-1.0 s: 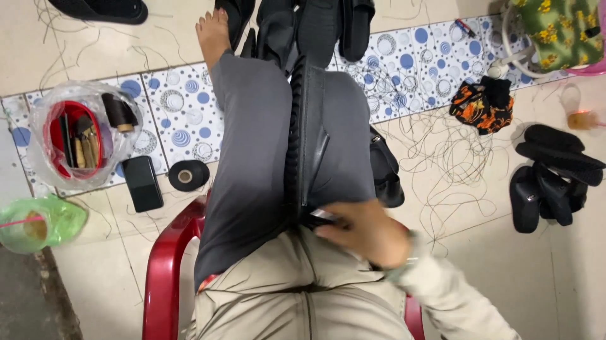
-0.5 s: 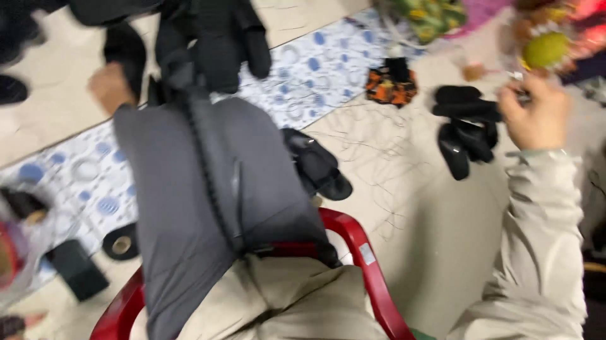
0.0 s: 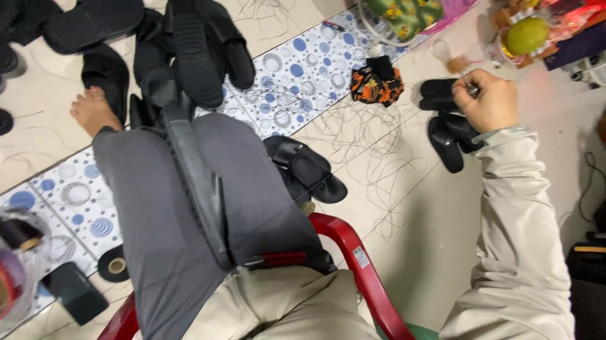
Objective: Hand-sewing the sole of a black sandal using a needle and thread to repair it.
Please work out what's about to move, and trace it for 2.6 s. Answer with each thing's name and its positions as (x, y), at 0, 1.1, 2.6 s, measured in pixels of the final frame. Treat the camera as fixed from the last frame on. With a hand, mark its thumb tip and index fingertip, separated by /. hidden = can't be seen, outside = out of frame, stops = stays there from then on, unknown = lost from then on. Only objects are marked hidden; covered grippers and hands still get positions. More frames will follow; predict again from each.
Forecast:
black sandal with ridged sole: (199, 184) (199, 184) (183, 192)
sewing awl with dark handle: hidden (199, 237) (178, 261)
left hand: (88, 273)/(82, 233) (232, 245)/(187, 216) (193, 268)/(180, 255)
right hand: (457, 90)/(458, 88) (263, 232)/(235, 221) (230, 256)/(206, 233)

